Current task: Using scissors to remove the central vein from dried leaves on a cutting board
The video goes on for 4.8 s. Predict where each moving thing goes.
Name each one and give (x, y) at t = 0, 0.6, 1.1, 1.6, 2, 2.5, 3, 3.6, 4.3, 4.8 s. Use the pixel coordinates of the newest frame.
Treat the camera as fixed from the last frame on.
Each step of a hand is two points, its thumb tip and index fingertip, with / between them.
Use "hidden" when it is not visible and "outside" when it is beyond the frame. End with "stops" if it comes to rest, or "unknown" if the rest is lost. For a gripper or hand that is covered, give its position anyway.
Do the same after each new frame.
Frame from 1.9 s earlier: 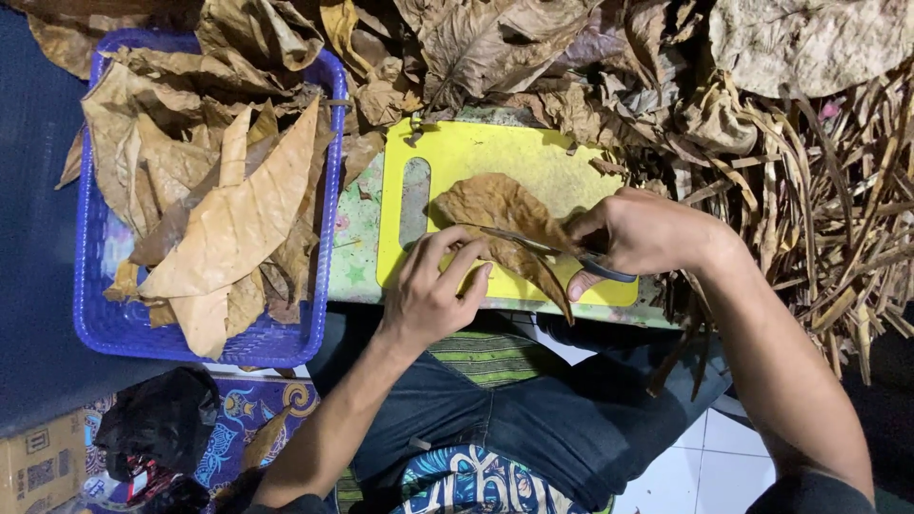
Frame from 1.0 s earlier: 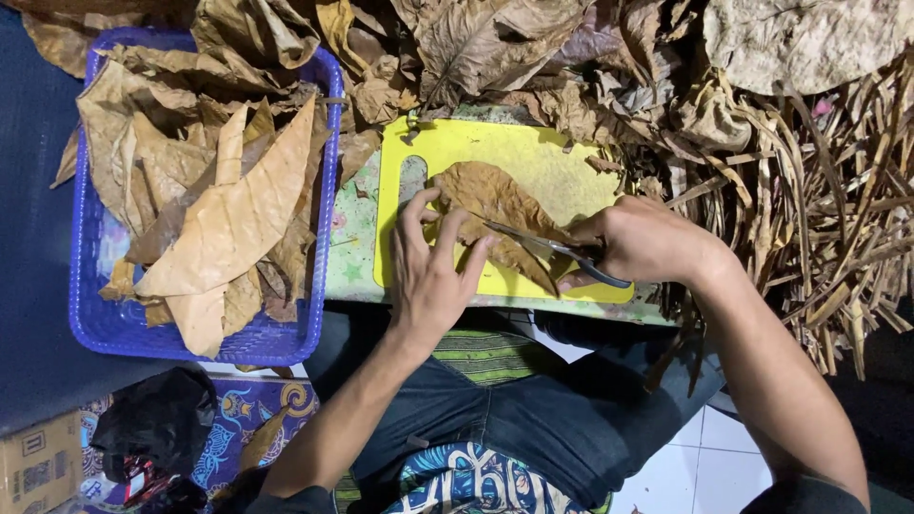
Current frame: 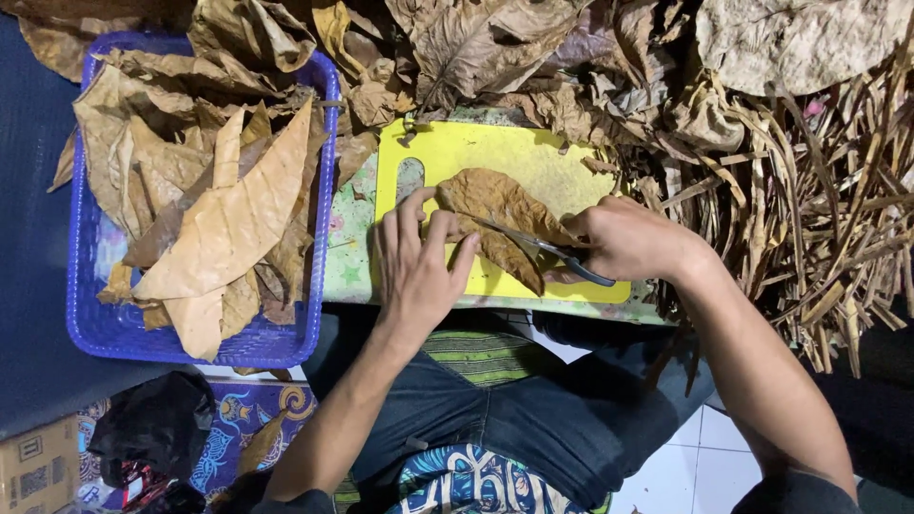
dark-handled scissors: (548, 247) (549, 251) (545, 249) (557, 254) (558, 259) (567, 256) (568, 253) (557, 248) (565, 261) (565, 255)
dried brown leaf with central vein: (500, 218) (501, 220) (501, 224) (511, 227) (516, 232) (517, 232) (516, 231) (514, 228) (523, 234) (523, 233)
left hand: (475, 234)/(453, 233) (480, 237)/(462, 201) (483, 238)/(461, 202) (488, 242)/(469, 207) (493, 247)/(465, 242) (496, 260)/(477, 208) (496, 259)/(474, 206) (492, 259)/(472, 210) (501, 261)/(480, 223) (501, 267)/(483, 215)
right hand: (599, 261)/(576, 244) (589, 266)/(568, 245) (583, 262)/(590, 255) (600, 269)/(581, 245) (611, 271)/(606, 263) (618, 254)/(580, 240) (612, 250)/(585, 234) (602, 248)/(578, 238) (615, 273)/(582, 255) (570, 291)/(587, 267)

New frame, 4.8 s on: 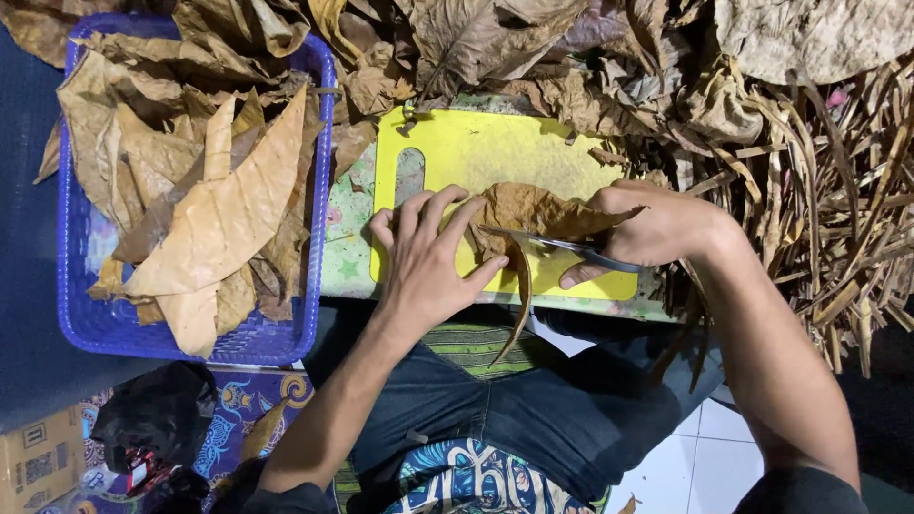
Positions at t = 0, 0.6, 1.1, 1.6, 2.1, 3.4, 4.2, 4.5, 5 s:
dark-handled scissors: (568, 246) (568, 247) (567, 249) (677, 236) (554, 251) (568, 231) (565, 229) (555, 232) (543, 234)
dried brown leaf with central vein: (526, 223) (522, 220) (521, 221) (509, 215) (519, 214) (512, 216) (497, 216) stops
left hand: (502, 258)/(483, 204) (471, 242)/(469, 236) (486, 241)/(452, 254) (483, 261)/(482, 209) (505, 266)/(490, 212) (482, 247)/(471, 200) (471, 255)/(475, 207) stops
right hand: (573, 283)/(591, 258) (612, 257)/(603, 237) (606, 257)/(616, 243) (690, 298)/(685, 252) (562, 311)/(569, 279) (581, 266)/(577, 233) (568, 273)/(580, 238) (564, 274)/(622, 244) (547, 281)/(566, 247)

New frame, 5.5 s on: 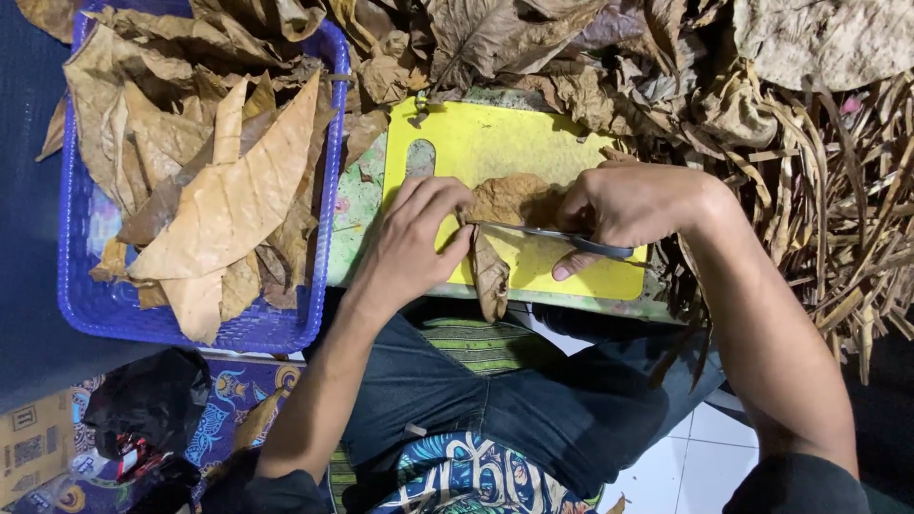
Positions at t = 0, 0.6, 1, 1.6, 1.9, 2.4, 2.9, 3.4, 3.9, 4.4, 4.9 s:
dark-handled scissors: (554, 234) (618, 219) (541, 237) (601, 211) (564, 272) (494, 354) (558, 211) (556, 238) (585, 234) (581, 229) (582, 227)
dried brown leaf with central vein: (503, 217) (511, 212) (509, 218) (547, 191) (550, 204) (549, 198) (529, 203) (529, 204) (544, 214) (532, 216) (530, 215)
left hand: (466, 226)/(469, 209) (488, 237)/(473, 201) (509, 225)/(499, 200) (510, 226)/(495, 220) (511, 229)/(515, 219) (508, 226)/(512, 219) (496, 228)/(500, 213) (490, 232)/(481, 216) (496, 237)/(504, 201) stops
right hand: (564, 281)/(574, 243) (613, 256)/(599, 225) (532, 295)/(501, 275) (537, 265)/(549, 232) (504, 315)/(504, 292) (420, 389)/(430, 365) (537, 252)/(543, 228) (575, 274)/(546, 233) (599, 276)/(597, 257) (598, 265)/(618, 255) (593, 267)/(605, 249)

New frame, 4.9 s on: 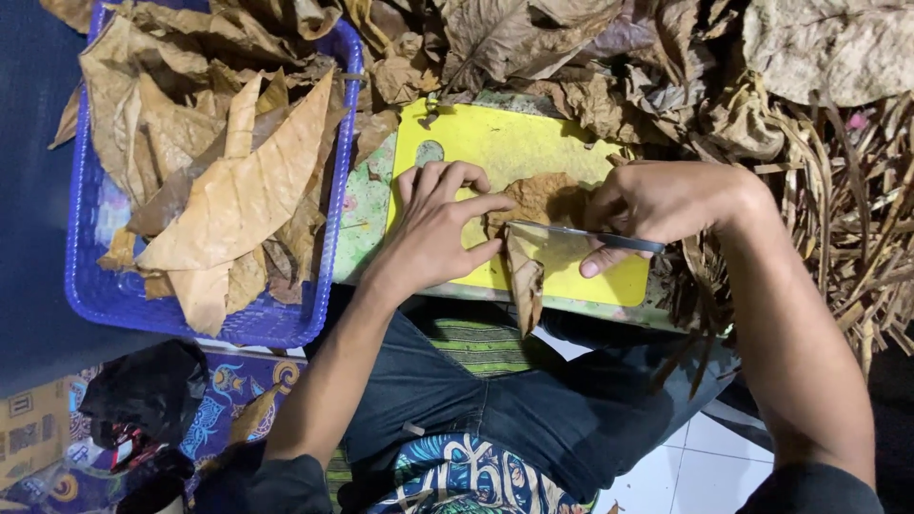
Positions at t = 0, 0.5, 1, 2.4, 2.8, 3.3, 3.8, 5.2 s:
dark-handled scissors: (586, 234) (579, 228) (565, 225) (568, 229) (625, 222) (508, 318) (580, 254) (612, 176)
dried brown leaf with central vein: (534, 221) (528, 227) (522, 228) (517, 236) (512, 277) (508, 263) (563, 275) (517, 229)
broad brown leaf half: hidden hidden hidden hidden (537, 201) (521, 133) (506, 128) (500, 133)
left hand: (497, 247)/(509, 209) (496, 244)/(510, 211) (491, 248)/(506, 212) (488, 251)/(510, 212) (486, 251)/(509, 208) (501, 239)/(467, 160) (472, 247)/(477, 150) (426, 217)/(443, 200)
right hand: (596, 274)/(607, 256) (590, 268)/(594, 244) (582, 267)/(574, 231) (581, 270)/(573, 239) (631, 266)/(611, 224) (514, 323)/(513, 285) (557, 284)/(566, 256) (590, 223)/(616, 191)

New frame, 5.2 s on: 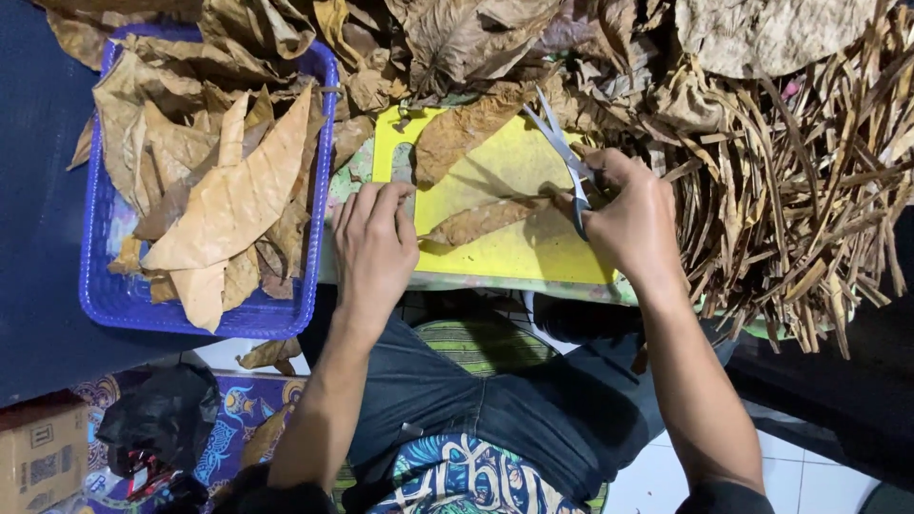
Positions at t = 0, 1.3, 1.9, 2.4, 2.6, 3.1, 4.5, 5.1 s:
dark-handled scissors: (570, 160) (539, 201) (598, 257) (590, 243) (581, 237) (579, 237) (572, 244) (572, 241)
dried brown leaf with central vein: (488, 218) (519, 215) (506, 216) (502, 219) (499, 217) (498, 217) (464, 222) (463, 226)
left hand: (400, 211)/(413, 193) (505, 227)/(500, 216) (496, 212)/(504, 204) (499, 214)/(505, 205) (499, 216)/(505, 207) (500, 215)/(502, 209) (515, 276)/(507, 223) (510, 289)/(506, 230)
right hand: (554, 207)/(576, 174) (550, 236)/(550, 201) (637, 280)/(621, 244) (650, 260)/(610, 236) (646, 254)/(601, 233) (648, 250)/(595, 231) (619, 266)/(589, 245) (606, 259)/(586, 236)

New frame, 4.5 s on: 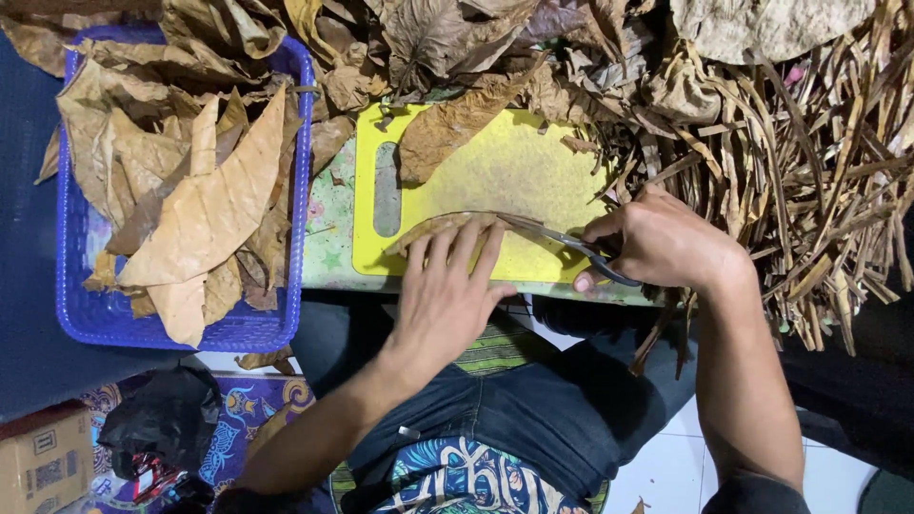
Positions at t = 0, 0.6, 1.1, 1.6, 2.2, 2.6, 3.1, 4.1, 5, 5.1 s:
dark-handled scissors: (571, 241) (570, 240) (576, 241) (577, 254) (575, 255) (570, 258) (563, 254) (553, 246) stops
dried brown leaf with central vein: (457, 224) (456, 228) (460, 216) (471, 210) (470, 212) (474, 212) (472, 210) (475, 212) stops
left hand: (511, 279)/(501, 225) (507, 292)/(501, 231) (515, 289)/(497, 223) (501, 269)/(499, 219) (497, 266)/(489, 223) (493, 267)/(495, 222) stops
right hand: (621, 264)/(589, 242) (607, 259)/(586, 234) (582, 281)/(585, 241) (580, 295)/(590, 253) (586, 286)/(591, 256) (586, 298)/(584, 260) (568, 292)/(646, 287) (593, 272)/(565, 248) (553, 292)/(621, 287) (562, 291)/(603, 275)

